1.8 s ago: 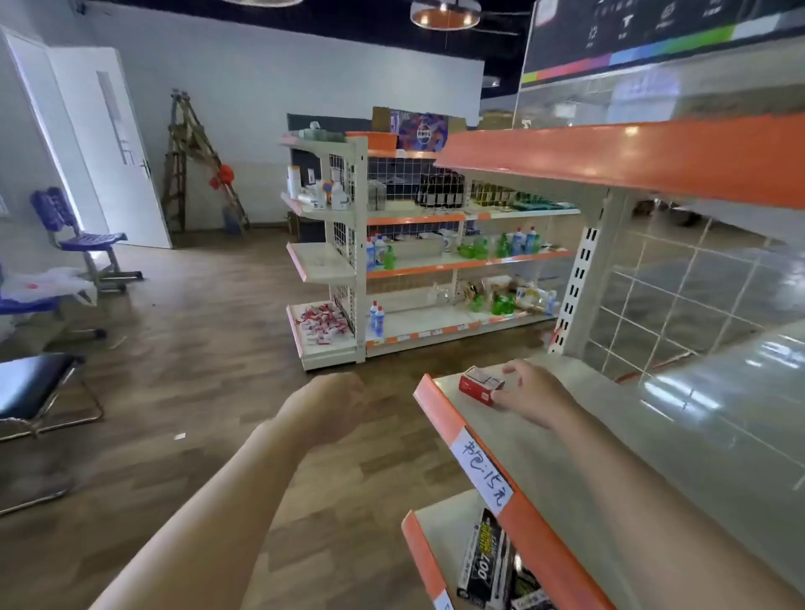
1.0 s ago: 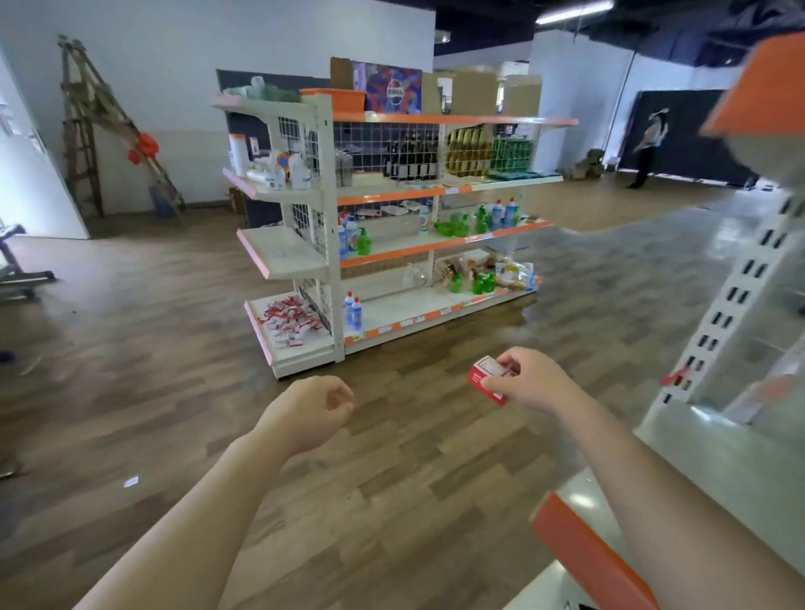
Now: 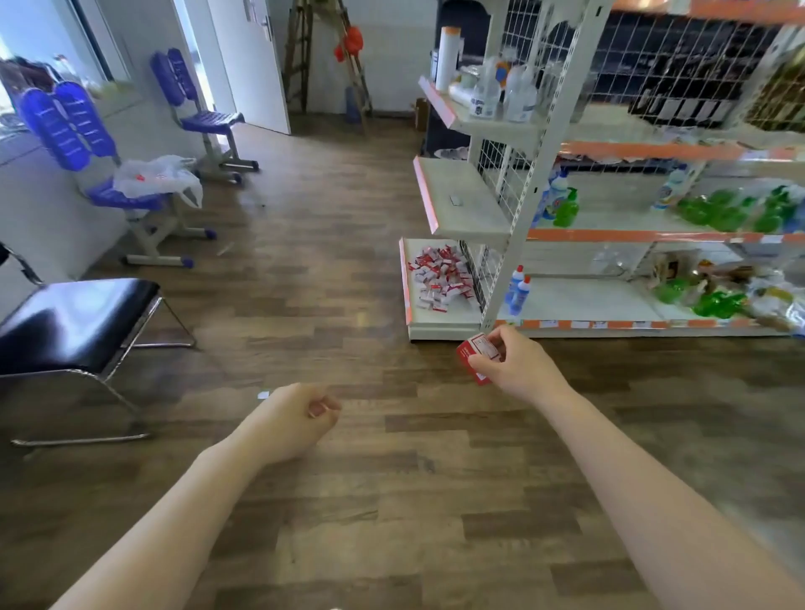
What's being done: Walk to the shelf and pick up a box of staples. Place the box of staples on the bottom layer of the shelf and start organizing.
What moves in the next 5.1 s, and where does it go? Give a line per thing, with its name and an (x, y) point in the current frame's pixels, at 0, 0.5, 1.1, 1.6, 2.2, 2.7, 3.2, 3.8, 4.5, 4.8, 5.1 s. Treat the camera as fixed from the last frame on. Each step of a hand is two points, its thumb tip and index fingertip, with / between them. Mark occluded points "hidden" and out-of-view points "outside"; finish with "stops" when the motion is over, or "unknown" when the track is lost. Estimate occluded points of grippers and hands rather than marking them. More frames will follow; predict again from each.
small red and white staple box: (479, 356) (400, 261) (377, 199) (370, 168) (360, 161) (388, 177) (402, 202) (425, 259) (434, 281) stops
left hand: (334, 409)/(340, 409) (299, 278)/(305, 280) (305, 203)/(309, 206) (308, 170)/(312, 173) (304, 143)/(305, 144) (341, 157)/(343, 161) (376, 172)/(375, 178) (409, 234)/(410, 238) (416, 256)/(418, 259) stops
right hand: (466, 354)/(482, 337) (387, 253)/(402, 248) (367, 192)/(378, 190) (361, 161)/(369, 160) (351, 151)/(362, 152) (381, 169)/(389, 171) (397, 192)/(406, 197) (423, 253)/(426, 252) (432, 275)/(437, 278) (431, 274)/(433, 274) (419, 278)/(424, 280)

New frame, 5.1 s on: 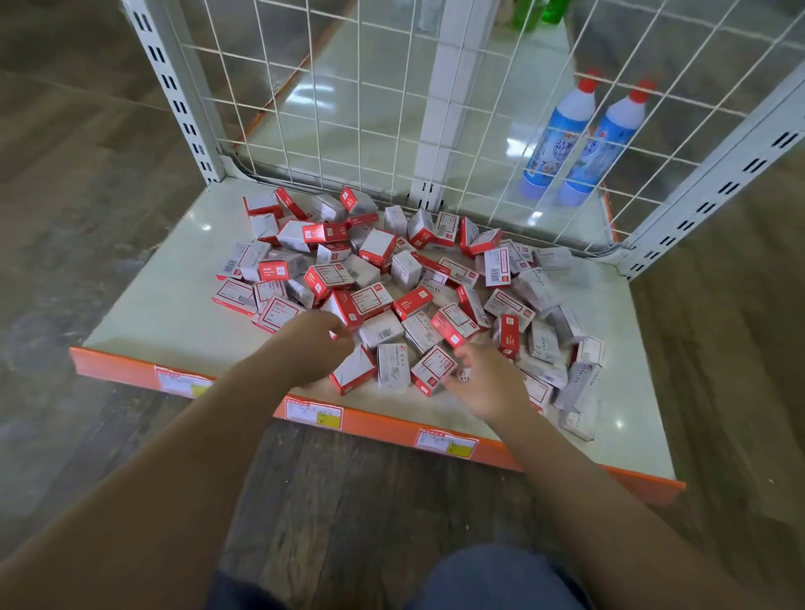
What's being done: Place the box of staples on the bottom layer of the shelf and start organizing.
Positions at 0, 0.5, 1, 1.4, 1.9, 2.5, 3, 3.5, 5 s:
small red and white staple box: (433, 369) (434, 368) (441, 336) (405, 344) (402, 304) (409, 312) (352, 319) (178, 343) (175, 348)
left hand: (354, 335)/(350, 335) (354, 340)/(350, 342) (372, 328)/(367, 326) (398, 327)/(396, 335) (388, 305)/(390, 309) (387, 329)/(388, 315) (288, 325)/(293, 319) (127, 340)/(139, 328) (184, 348)/(192, 323)
right hand: (440, 372)/(450, 357) (420, 381)/(442, 356) (440, 354)/(452, 310) (414, 359)/(399, 298) (400, 332)/(415, 289) (421, 327)/(420, 283) (364, 341)/(368, 309) (189, 351)/(209, 328) (251, 327)/(264, 318)

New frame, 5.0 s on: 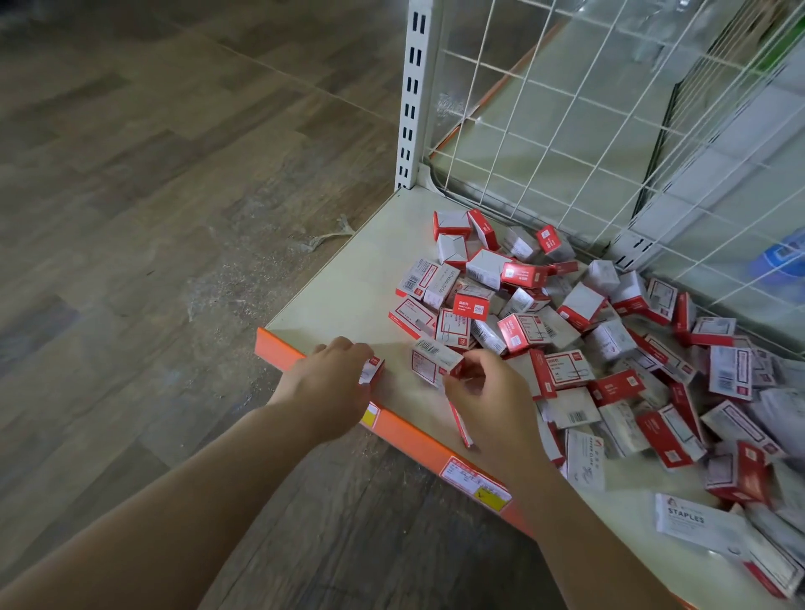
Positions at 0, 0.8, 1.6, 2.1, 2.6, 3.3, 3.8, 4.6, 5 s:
small red and white staple box: (369, 371) (354, 365) (360, 366) (360, 362) (369, 358) hidden hidden hidden (348, 359)
small red and white staple box: (435, 362) (469, 373) (406, 389) (396, 390) stops
small red and white staple box: (473, 303) (473, 303) (473, 303) (473, 303) (473, 303) (471, 303) (464, 322) (447, 337) (455, 353)
left hand: (369, 369)/(376, 341) (445, 368)/(449, 366) (357, 391)/(375, 353) (366, 397)/(395, 357) (383, 378)/(407, 356) (396, 360)/(402, 349) (414, 304)/(417, 302) (415, 321)/(417, 331) (423, 350)/(432, 350)
right hand: (441, 368)/(452, 359) (480, 402)/(504, 361) (405, 395)/(429, 381) (392, 395)/(400, 394) (469, 348)/(471, 333) (475, 307)/(479, 281) (474, 338)/(477, 307) (475, 382)/(464, 335) (463, 380)/(472, 340)

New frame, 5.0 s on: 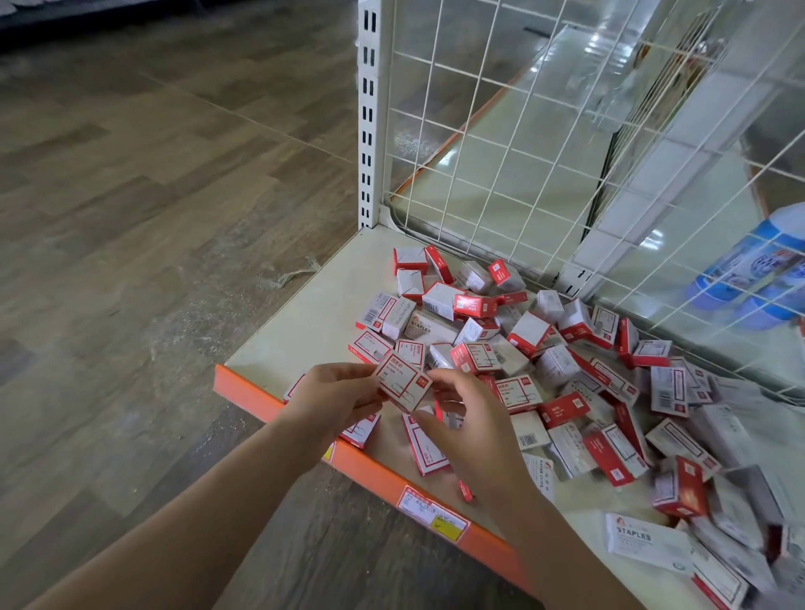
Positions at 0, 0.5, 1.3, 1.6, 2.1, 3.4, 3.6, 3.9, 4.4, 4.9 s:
small red and white staple box: (297, 389) (297, 389) (306, 394) (299, 381) (307, 392) (310, 391) (311, 394) (315, 395) (316, 387) (307, 389)
small red and white staple box: (402, 381) (409, 387) (362, 382) (351, 365) (360, 369) (331, 367) (332, 368) (336, 370) (336, 370) (329, 366)
left hand: (375, 379)/(383, 380) (387, 393)/(393, 391) (297, 393)/(301, 364) (301, 389)/(309, 367) (319, 382)/(327, 367) (317, 382)/(325, 352) (321, 389)/(346, 353) (320, 388)/(352, 348) (316, 390)/(361, 346) (314, 389)/(335, 349)
right hand: (401, 405)/(419, 368) (421, 402)/(424, 358) (367, 396)/(382, 363) (354, 384)/(372, 353) (363, 388)/(383, 361) (330, 391)/(344, 356) (326, 405)/(347, 383) (347, 419)/(357, 406) (342, 417)/(354, 392) (335, 413)/(333, 388)

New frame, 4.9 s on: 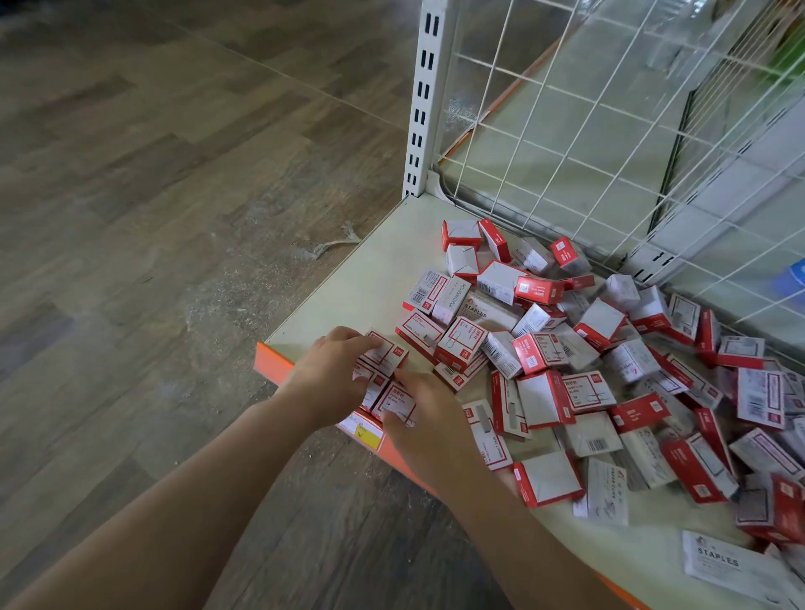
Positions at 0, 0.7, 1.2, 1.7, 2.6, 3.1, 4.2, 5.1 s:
small red and white staple box: (460, 342) (462, 343) (456, 351) (467, 381) (456, 375) (465, 387) (423, 374) (439, 359)
left hand: (362, 374)/(383, 332) (368, 373)/(390, 340) (378, 379)/(400, 343) (374, 367)/(385, 341) (425, 365)/(434, 379) (435, 388)/(441, 383) (386, 383)/(396, 336) (394, 385)/(399, 325)
right hand: (386, 403)/(382, 375) (471, 357)/(480, 316) (451, 361)/(462, 319) (452, 392)/(478, 347) (458, 409)/(472, 363) (471, 405)/(481, 361) (426, 386)/(434, 355) (441, 371)/(451, 339)

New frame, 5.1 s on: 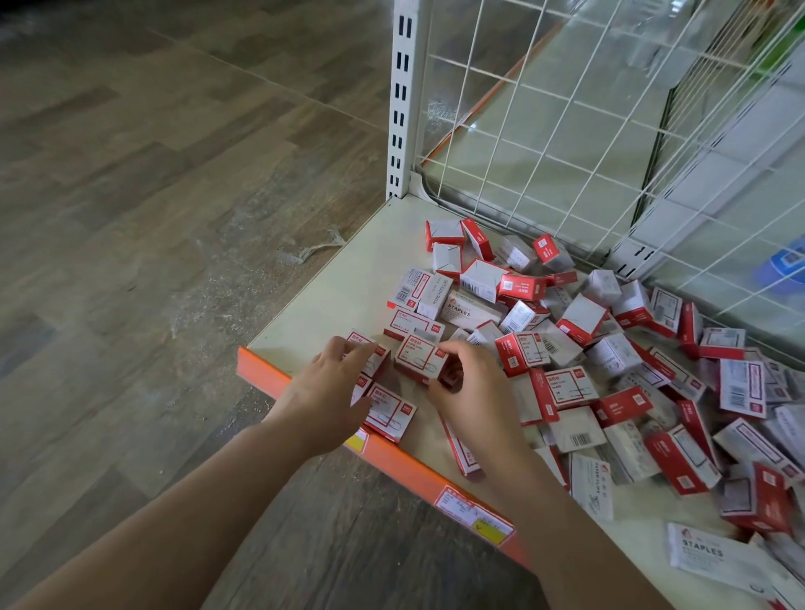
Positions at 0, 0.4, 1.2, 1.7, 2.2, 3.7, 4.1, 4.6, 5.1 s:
small red and white staple box: (421, 358) (403, 374) stops
small red and white staple box: (522, 352) (522, 352) (522, 352) (522, 352) (523, 350) (484, 399) (480, 395) (475, 376) (432, 341)
left hand: (376, 386)/(380, 326) (377, 389)/(390, 333) (393, 391)/(413, 359) (449, 387)/(453, 371) (434, 386)/(443, 367) (459, 381)/(467, 385) (451, 385)/(469, 382) (430, 364)/(442, 355) (372, 355)/(377, 331)
right hand: (424, 371)/(434, 338) (402, 386)/(416, 354) (456, 391)/(447, 365) (535, 371)/(551, 334) (500, 361)/(518, 351) (480, 415)/(496, 378) (479, 415)/(497, 374) (474, 401)/(494, 364) (436, 352)/(446, 330)

